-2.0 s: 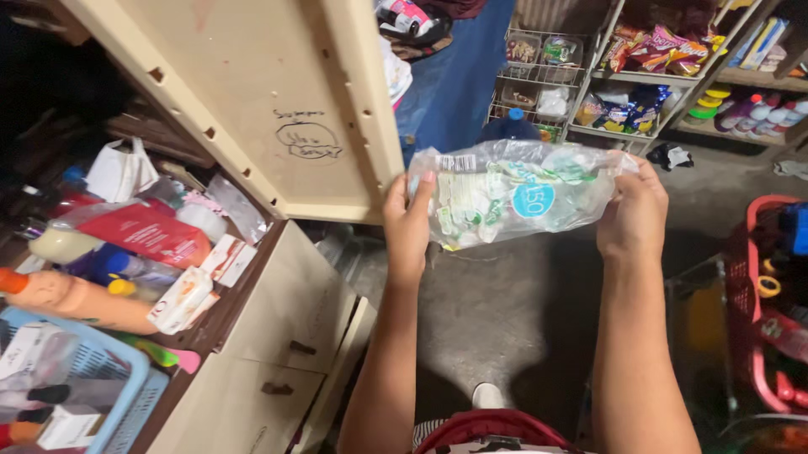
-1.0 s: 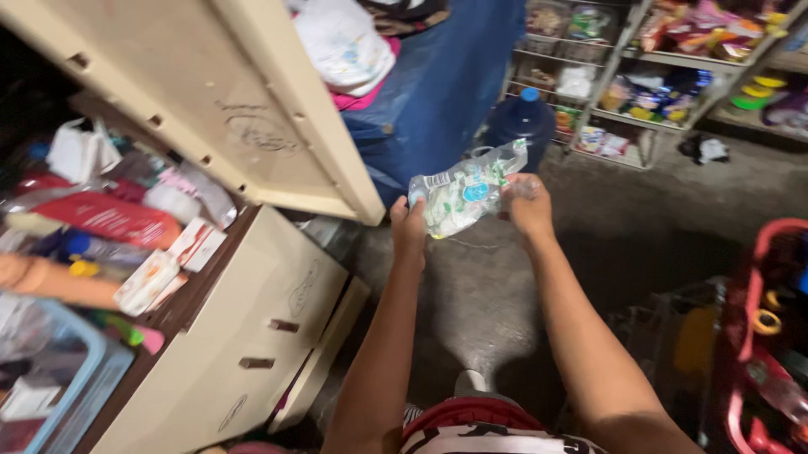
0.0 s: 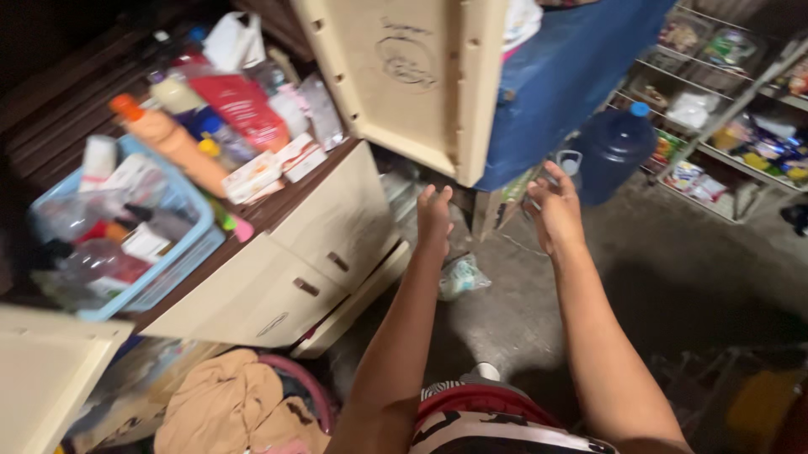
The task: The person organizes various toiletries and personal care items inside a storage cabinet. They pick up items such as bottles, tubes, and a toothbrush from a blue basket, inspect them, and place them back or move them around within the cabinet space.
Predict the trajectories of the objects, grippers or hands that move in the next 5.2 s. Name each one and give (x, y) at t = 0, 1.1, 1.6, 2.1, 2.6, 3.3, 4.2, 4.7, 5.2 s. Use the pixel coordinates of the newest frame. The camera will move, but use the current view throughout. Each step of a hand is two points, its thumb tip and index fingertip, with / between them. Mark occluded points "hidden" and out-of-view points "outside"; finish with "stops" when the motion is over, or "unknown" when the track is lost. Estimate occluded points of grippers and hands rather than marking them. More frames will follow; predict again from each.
white and pink tube: (98, 161) (98, 161) (126, 160) (148, 159) (30, 119) (266, 73) (330, 111) (325, 117) (325, 117)
left hand: (448, 189)/(432, 187) (142, 199)/(151, 183) (139, 147)/(134, 138) (157, 170)/(151, 153) (25, 106)/outside (245, 53)/(231, 24) (235, 95)/(235, 76) (120, 123)/(119, 105) (100, 170)/(87, 169)
right hand: (533, 188)/(547, 165) (207, 195)/(194, 190) (199, 133)/(183, 125) (206, 117)/(193, 109) (201, 105)/(196, 94) (322, 108)/(319, 102) (366, 139)/(375, 125) (386, 141)/(396, 127) (253, 95)/(247, 72)

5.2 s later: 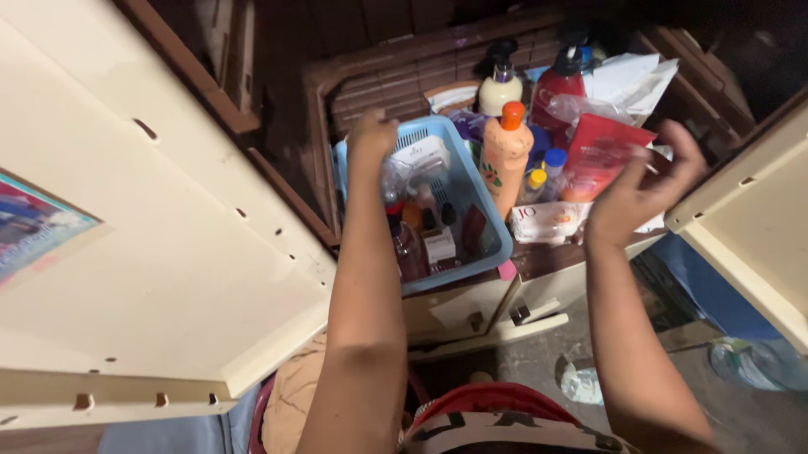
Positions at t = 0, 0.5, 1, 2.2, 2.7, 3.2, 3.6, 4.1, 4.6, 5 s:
purple glittery rounded object: hidden hidden hidden hidden hidden hidden hidden (354, 121) (427, 96) (493, 140)
left hand: (394, 120)/(378, 111) (382, 157)/(377, 163) (386, 143)/(388, 153) (343, 166)/(352, 159) (322, 155)/(328, 149) (362, 171)/(356, 158) (378, 189)/(368, 186) (357, 126)/(347, 117) (426, 87)/(419, 73) (487, 123)/(489, 117)
right hand: (637, 152)/(664, 133) (446, 149)/(439, 138) (429, 156)/(421, 148) (388, 189)/(369, 167) (394, 179)/(386, 160) (393, 182)/(383, 162) (403, 184)/(390, 165) (403, 178)/(391, 150) (437, 107)/(439, 65) (506, 128)/(506, 126)

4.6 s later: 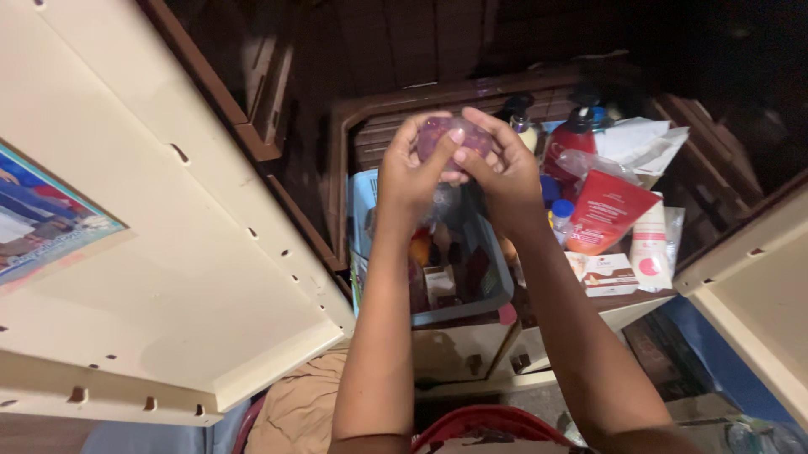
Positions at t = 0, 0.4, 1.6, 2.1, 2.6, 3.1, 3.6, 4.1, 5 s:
purple glittery rounded object: (452, 141) (505, 183) (780, 405) outside outside outside outside outside outside
left hand: (452, 134)/(447, 120) (504, 172)/(507, 166) outside/(807, 418) outside outside outside outside outside outside
right hand: (460, 152)/(466, 115) (522, 178)/(523, 175) outside outside outside outside outside outside outside

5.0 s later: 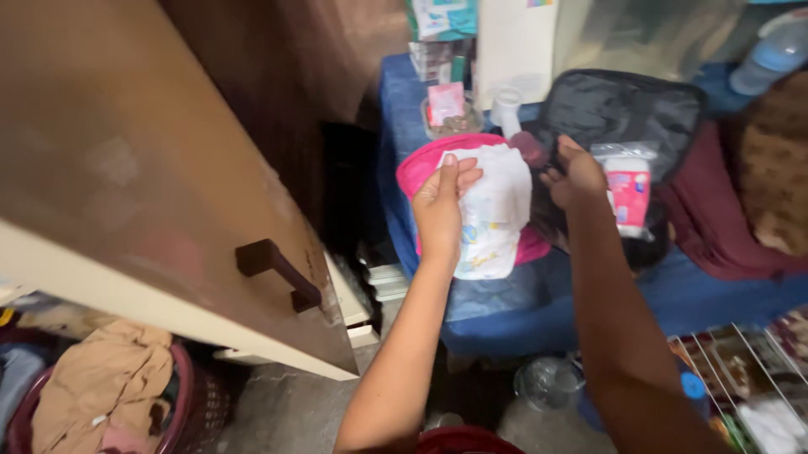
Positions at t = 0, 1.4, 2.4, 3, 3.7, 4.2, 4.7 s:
left hand: (450, 158)/(474, 160) outside outside (49, 165)/(67, 164) (79, 177)/(86, 174) outside outside
right hand: (565, 144)/(561, 133) (26, 317)/(30, 255) outside/(2, 119) outside (39, 119)/(30, 116) (11, 118)/(38, 108) (12, 125)/(13, 126)

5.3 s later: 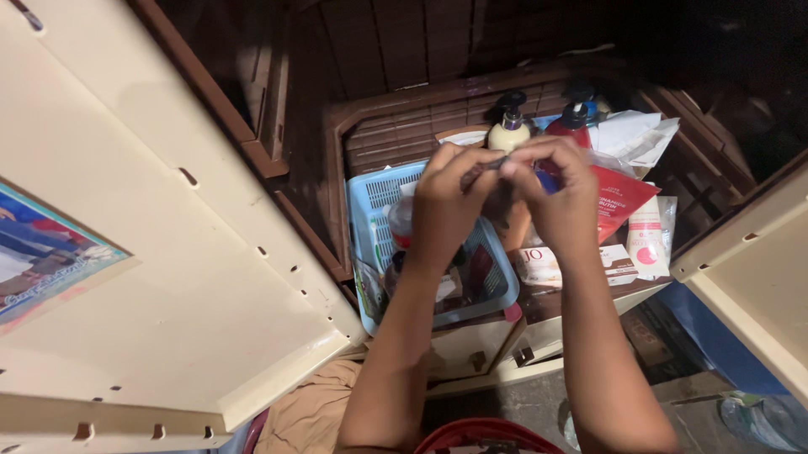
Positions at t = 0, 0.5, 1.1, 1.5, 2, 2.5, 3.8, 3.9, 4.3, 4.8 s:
flat dark patterned makeup case: (496, 170) (476, 181) (494, 188) (519, 198) (510, 196) (493, 203) (470, 141) (495, 122) (519, 106) (495, 110)
left hand: (496, 168)/(496, 155) (478, 187)/(478, 168) (497, 207)/(489, 184) (510, 202)/(510, 197) (493, 192)/(491, 189) (506, 210)/(497, 200) (419, 126)/(410, 114) (419, 107)/(409, 97) (456, 118)/(446, 111) (450, 135)/(437, 126)
right hand: (509, 167)/(518, 156) (497, 173)/(498, 173) (552, 149)/(557, 152) (557, 151)/(567, 150) (542, 175)/(566, 154) (508, 186)/(519, 153) (569, 153)/(578, 130) (583, 142)/(596, 117) (566, 116)/(563, 98) (572, 109)/(566, 92)

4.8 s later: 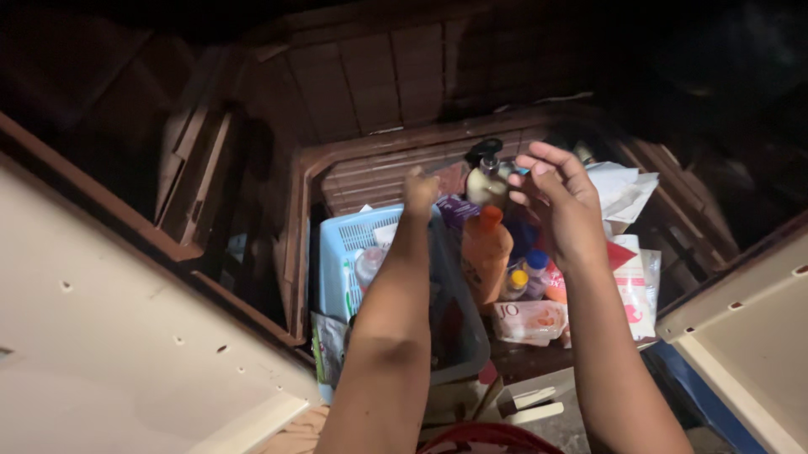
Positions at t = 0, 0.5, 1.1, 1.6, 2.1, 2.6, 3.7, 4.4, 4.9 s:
flat dark patterned makeup case: (449, 175) (428, 185) (399, 199) (399, 199) (399, 199) hidden hidden hidden hidden
green and white toothbrush: (348, 285) hidden hidden hidden (348, 221) (402, 293) outside outside outside
left hand: (434, 173)/(422, 163) (369, 232)/(367, 230) (387, 271)/(390, 273) (381, 273)/(385, 274) (360, 212)/(360, 195) (429, 255)/(417, 210) outside outside outside
right hand: (541, 166)/(536, 147) (403, 188)/(392, 171) (423, 197)/(407, 183) (427, 200)/(407, 189) (449, 212)/(431, 201) (448, 297)/(439, 273) outside outside outside

